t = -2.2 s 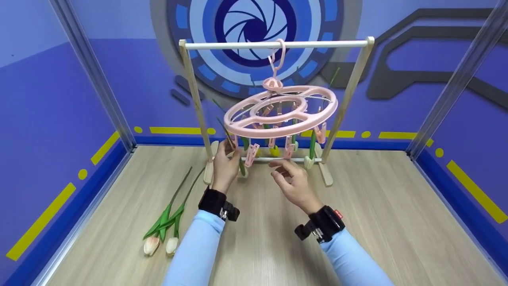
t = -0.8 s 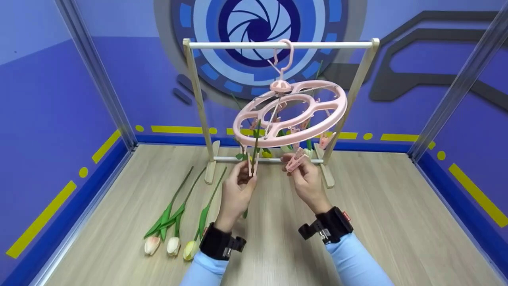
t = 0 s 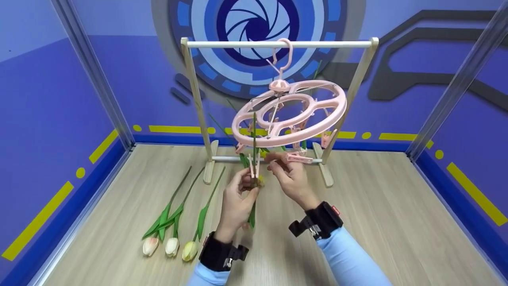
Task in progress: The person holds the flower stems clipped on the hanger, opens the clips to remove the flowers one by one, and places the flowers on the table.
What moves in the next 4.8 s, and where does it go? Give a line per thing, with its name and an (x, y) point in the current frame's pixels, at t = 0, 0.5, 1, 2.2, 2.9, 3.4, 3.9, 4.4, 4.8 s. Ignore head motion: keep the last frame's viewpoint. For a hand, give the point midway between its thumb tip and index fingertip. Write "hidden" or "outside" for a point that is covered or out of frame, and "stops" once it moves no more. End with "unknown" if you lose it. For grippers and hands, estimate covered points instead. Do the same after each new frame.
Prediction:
left hand: (259, 181) (263, 183) (264, 184) (267, 191) (263, 192) stops

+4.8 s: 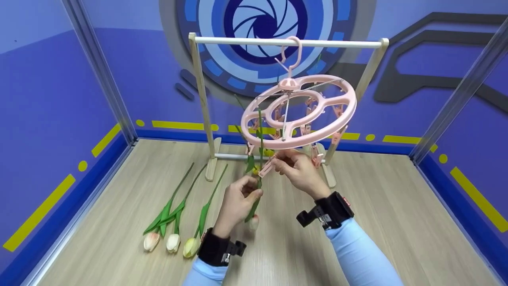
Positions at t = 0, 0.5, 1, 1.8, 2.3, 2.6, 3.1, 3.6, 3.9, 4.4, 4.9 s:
pink-tipped white tulip: (260, 180) (259, 180) (259, 180) (258, 181) (257, 181) (255, 181) (250, 180) (237, 179) (230, 179) (224, 179) (222, 180)
left hand: (265, 191) (264, 192) (265, 193) (264, 193) (262, 192) (260, 191) (256, 191) (242, 189) (236, 189) (230, 190) (228, 189)
right hand: (275, 164) (275, 164) (276, 164) (276, 163) (275, 162) (273, 161) (279, 163) (290, 167) (296, 171) (305, 176) (306, 184)

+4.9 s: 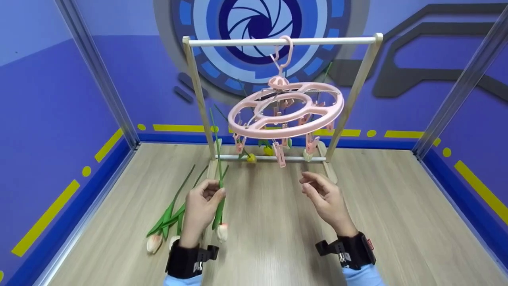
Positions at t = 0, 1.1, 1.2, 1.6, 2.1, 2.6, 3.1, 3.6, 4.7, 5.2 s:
pink-tipped white tulip: (221, 181) (222, 191) (223, 192) (228, 197) (232, 200) (234, 202) (234, 205) (234, 208) (234, 211) (245, 212)
left hand: (227, 190) (228, 194) (229, 195) (233, 198) (237, 201) (238, 204) (237, 208) (234, 212) (234, 213) (234, 207)
right hand: (305, 182) (296, 190) (295, 191) (289, 195) (283, 199) stops

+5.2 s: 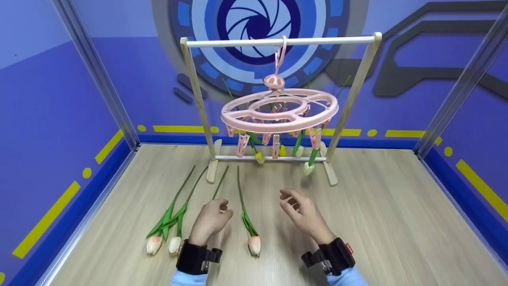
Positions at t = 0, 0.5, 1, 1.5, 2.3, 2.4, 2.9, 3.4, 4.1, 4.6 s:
left hand: (233, 208) (262, 227) (259, 242) (252, 244) (248, 229) (251, 225) (285, 198) (309, 171) (292, 159) (287, 166)
right hand: (283, 200) (283, 200) (282, 200) (281, 200) (288, 191) (293, 187) (320, 160) (335, 142) (340, 114) (328, 124)

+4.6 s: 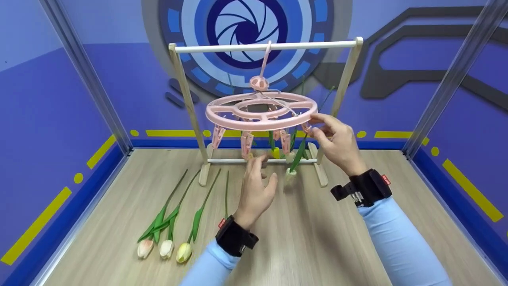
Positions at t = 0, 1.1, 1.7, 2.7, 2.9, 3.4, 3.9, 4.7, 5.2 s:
white tulip with green leaves: (302, 149) (292, 160) (297, 161) (286, 171) (283, 173) (275, 176) stops
left hand: (275, 167) (292, 166) (297, 168) (289, 182) (288, 183) (279, 188) (271, 190) stops
right hand: (314, 126) (288, 142) (318, 140) (289, 149) (285, 151) (280, 153) (278, 153) (278, 157) (286, 158)

